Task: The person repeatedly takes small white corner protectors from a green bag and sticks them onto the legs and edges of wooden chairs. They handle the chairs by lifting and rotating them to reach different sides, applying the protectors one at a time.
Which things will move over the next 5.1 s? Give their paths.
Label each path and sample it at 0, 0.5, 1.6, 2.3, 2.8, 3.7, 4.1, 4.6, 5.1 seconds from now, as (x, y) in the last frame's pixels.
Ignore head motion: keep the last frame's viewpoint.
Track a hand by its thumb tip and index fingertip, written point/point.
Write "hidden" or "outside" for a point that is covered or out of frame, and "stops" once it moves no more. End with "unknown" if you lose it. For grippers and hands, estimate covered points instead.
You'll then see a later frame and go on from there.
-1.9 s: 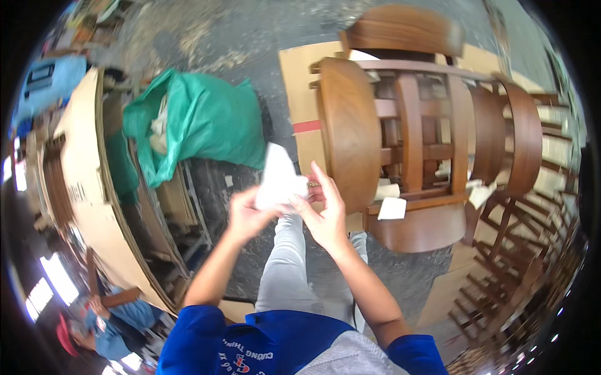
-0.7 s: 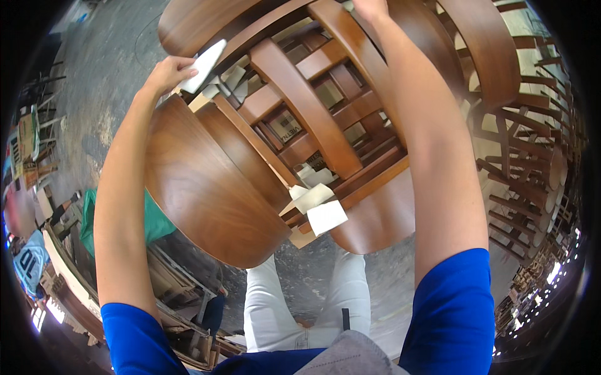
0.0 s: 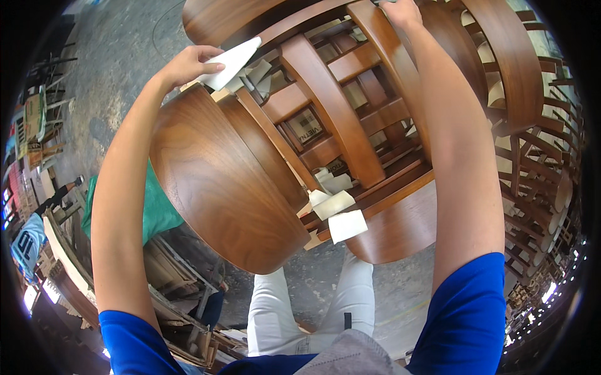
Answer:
white foam corner pad: (232, 62) (230, 63) (212, 75) stops
white foam corner pad: (385, 3) outside stops
left hand: (221, 69)/(222, 54) (221, 59)/(216, 48) (255, 304)/(254, 300) unknown
right hand: (382, 2)/outside (403, 54)/(411, 31) (405, 283)/(404, 281) (395, 233)/(390, 225) (403, 230)/(397, 233) (352, 264)/(352, 261) outside unknown

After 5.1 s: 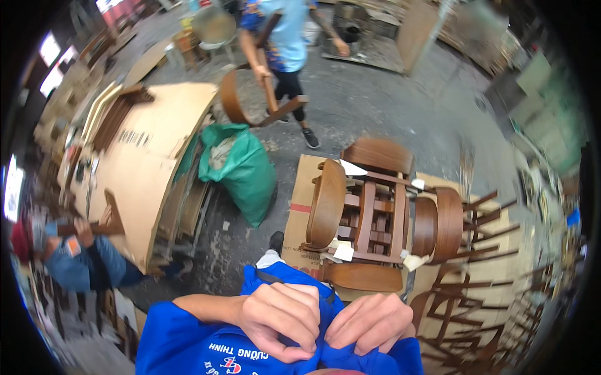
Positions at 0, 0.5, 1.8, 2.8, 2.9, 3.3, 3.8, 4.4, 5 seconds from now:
left hand: (311, 353)/(310, 347) outside (90, 334)/(90, 331) (88, 338)/(90, 332) (89, 340)/(91, 335) (91, 342)/(91, 337) (98, 331)/(93, 329) (78, 281)/(82, 278) (128, 167)/(126, 163)
right hand: (365, 346)/(356, 349) outside (98, 354)/(102, 355) (93, 337)/(97, 347) (96, 340)/(99, 345) (92, 335)/(99, 345) (98, 355)/(106, 354) (147, 233)/(149, 229) (205, 150)/(208, 147)

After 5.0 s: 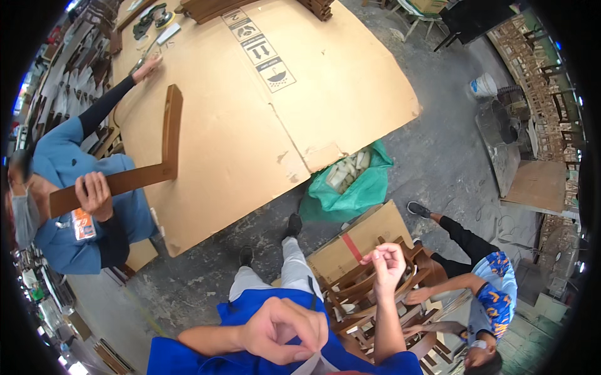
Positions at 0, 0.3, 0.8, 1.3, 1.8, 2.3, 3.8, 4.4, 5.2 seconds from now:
bunch of white foam pads: hidden hidden hidden hidden (367, 160) (358, 161) (277, 290) (303, 324) (254, 262)
cream foam corner pad: hidden hidden hidden hidden hidden hidden hidden (322, 353) (342, 368)
left hand: (307, 357)/(310, 355) (334, 333)/(338, 330) (384, 250)/(391, 244) (355, 181)/(373, 181) (227, 283)/(225, 279) (205, 285)/(206, 282) (277, 307)/(297, 267) (294, 333)/(317, 314) (252, 270)/(257, 254)
right hand: (374, 251)/(378, 247) (349, 225)/(349, 222) (349, 166)/(352, 163) (341, 160)/(346, 156) (358, 165)/(373, 155) (350, 175)/(376, 158) (293, 289)/(303, 277) (335, 357)/(334, 356) (356, 367)/(357, 366)

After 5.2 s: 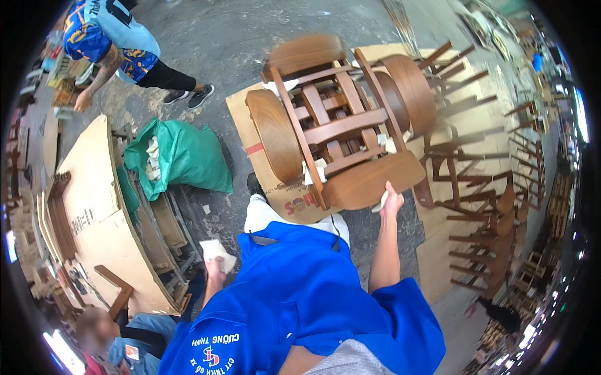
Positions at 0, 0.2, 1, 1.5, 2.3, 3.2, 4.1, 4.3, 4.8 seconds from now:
bunch of white foam pads: (217, 255) (217, 238) (214, 228) (231, 229) (234, 272) (244, 177) (222, 200) (235, 171) (283, 127)
cream foam corner pad: (381, 202) (385, 203) (389, 209) (386, 208) (314, 174) hidden (313, 174) stops
left hand: (222, 260)/(212, 250) (223, 243)/(211, 231) (220, 234)/(209, 219) (237, 234)/(224, 219) (246, 279)/(228, 269) (244, 182)/(231, 167) (224, 202)/(216, 197) (237, 171)/(228, 167) (272, 123)/(280, 122)
right hand: (387, 183)/(390, 180) (392, 184)/(394, 180) (394, 188)/(397, 185) (392, 186)/(394, 187) (320, 170)/(316, 156) (259, 173)/(254, 158) (288, 77)/(297, 70) (288, 79)/(296, 75) (302, 141)/(300, 135)

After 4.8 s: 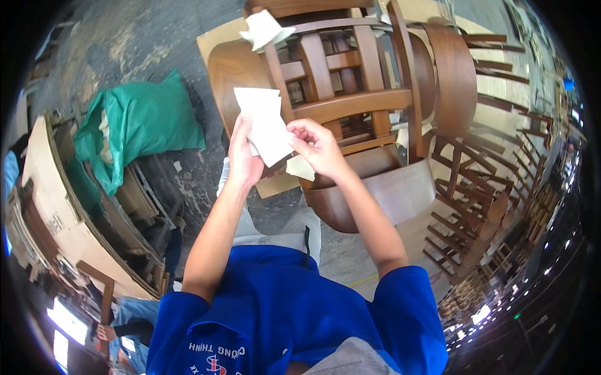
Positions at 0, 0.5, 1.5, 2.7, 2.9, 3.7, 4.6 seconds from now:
bunch of white foam pads: (261, 120) (255, 189) (340, 153) (196, 196) (164, 182) (123, 136) (116, 146)
white foam corner pad: (273, 141) (404, 22) hidden (397, 15) stops
white foam corner pad: hidden hidden (349, 136) (419, 138) stops
left hand: (243, 116)/(257, 108) (246, 188)/(246, 174) (345, 154)/(337, 128) (196, 199)/(178, 189) (164, 184)/(149, 182) (123, 135)/(127, 137) (117, 148)/(121, 144)
right hand: (289, 141)/(288, 130) (413, 25)/(416, 25) (362, 139)/(362, 129) (439, 161)/(441, 154) (422, 190)/(422, 189) (297, 200)/(303, 190) (277, 227)/(283, 215)

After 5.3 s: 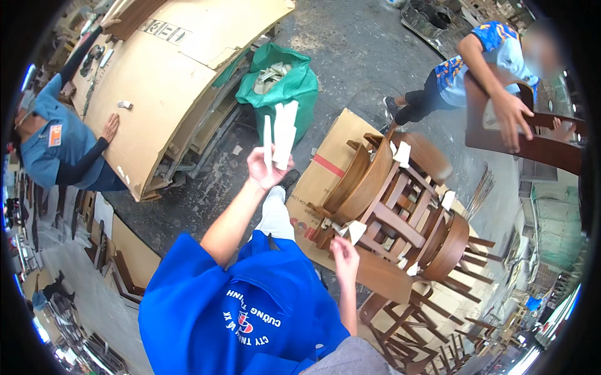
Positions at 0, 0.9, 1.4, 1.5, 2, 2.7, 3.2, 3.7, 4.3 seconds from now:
bunch of white foam pads: (281, 134) (228, 191) (222, 175) (231, 183) (224, 198) (221, 197) (231, 204) (204, 192) (264, 184)
white foam corner pad: hidden hidden hidden hidden hidden hidden (265, 217) (266, 225) (328, 260)
left hand: (262, 150)/(272, 149) (215, 196)/(229, 185) (220, 185)/(219, 169) (230, 193)/(223, 170) (211, 202)/(238, 197) (201, 196)/(232, 190) (228, 203)/(248, 198) (202, 192)/(221, 184) (263, 184)/(279, 180)
right hand: (335, 244)/(336, 239) (240, 195)/(245, 183) (262, 203)/(268, 179) (262, 204)/(267, 182) (229, 196)/(234, 184) (229, 195)/(237, 185) (263, 217)/(269, 202) (267, 224)/(271, 216) (328, 262)/(337, 253)

